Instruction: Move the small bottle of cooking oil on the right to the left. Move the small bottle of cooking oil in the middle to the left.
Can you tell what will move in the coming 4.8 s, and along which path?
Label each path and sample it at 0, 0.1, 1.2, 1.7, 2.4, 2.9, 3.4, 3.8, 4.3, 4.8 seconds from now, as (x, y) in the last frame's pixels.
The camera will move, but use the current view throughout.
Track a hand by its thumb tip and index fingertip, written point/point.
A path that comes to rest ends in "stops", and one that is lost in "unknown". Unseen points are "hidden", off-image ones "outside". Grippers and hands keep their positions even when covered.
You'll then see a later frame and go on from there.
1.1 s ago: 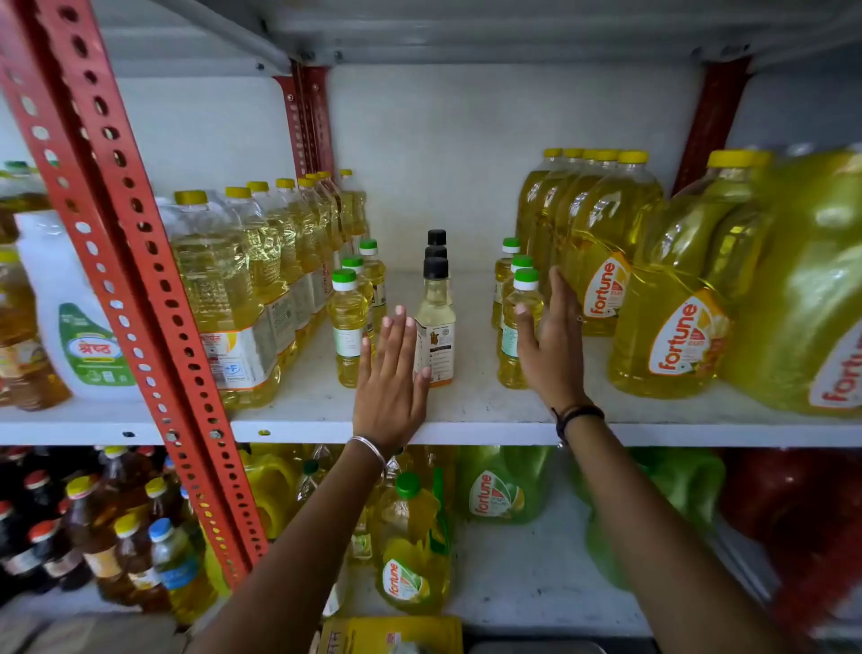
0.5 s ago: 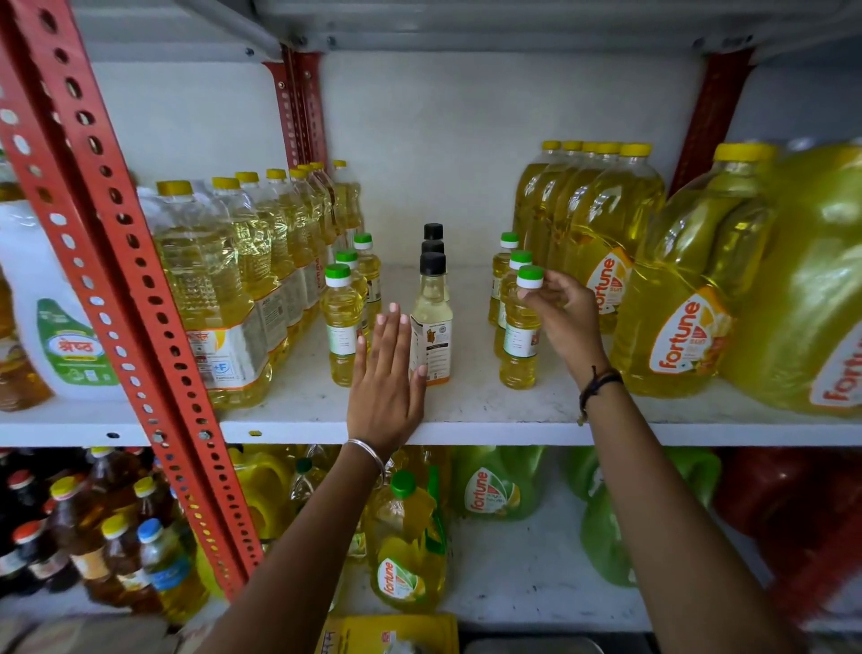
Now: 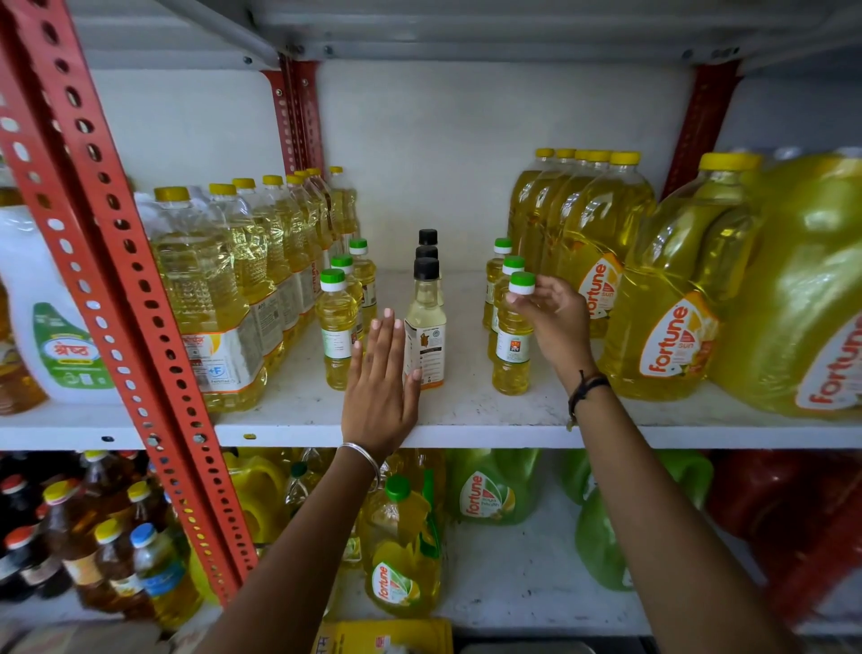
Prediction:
small green-capped oil bottle: (513, 337) (513, 337) (515, 338) (524, 355) (529, 360) (535, 354) stops
left hand: (414, 365)/(394, 318) (414, 364)/(394, 318) (415, 365)/(393, 318) (414, 365)/(393, 321) (411, 364)/(392, 320) (375, 374)/(358, 327) stops
right hand: (508, 296)/(524, 278) (503, 295)/(526, 278) (512, 298)/(519, 290) (523, 310)/(529, 299) (532, 312)/(545, 303) (438, 301)/(452, 283) (424, 301)/(435, 287) (421, 298)/(433, 287) (412, 298)/(435, 285) (415, 304)/(436, 291)

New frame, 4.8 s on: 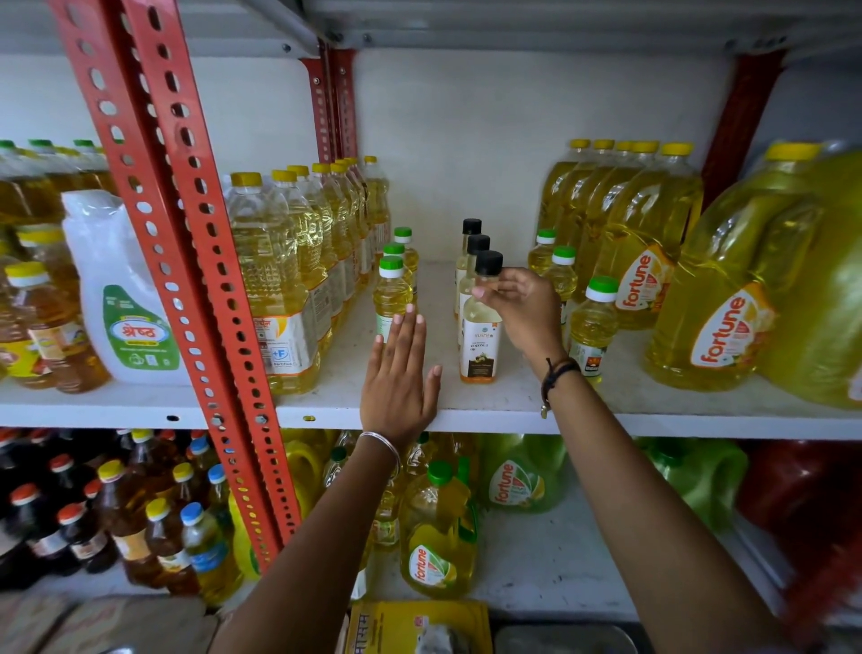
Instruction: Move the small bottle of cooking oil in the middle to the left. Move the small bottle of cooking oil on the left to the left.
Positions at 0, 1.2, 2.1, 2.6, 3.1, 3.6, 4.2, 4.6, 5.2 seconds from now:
small black-capped oil bottle: (481, 322) (484, 342) (486, 334) stops
small green-capped oil bottle: (392, 310) (392, 310) (390, 321) (387, 322) (388, 324) (382, 326) (382, 338) (380, 344) (378, 344)
left hand: (433, 361)/(415, 315) (422, 361)/(409, 314) (339, 357)/(319, 309) stops
right hand: (474, 291)/(491, 279) (482, 299)/(508, 281) (385, 284)/(392, 272) (377, 282)/(389, 268) (374, 277)/(393, 263) (371, 284)/(381, 271) (374, 291)/(386, 280) (370, 296)/(385, 284) (370, 292)/(382, 289)

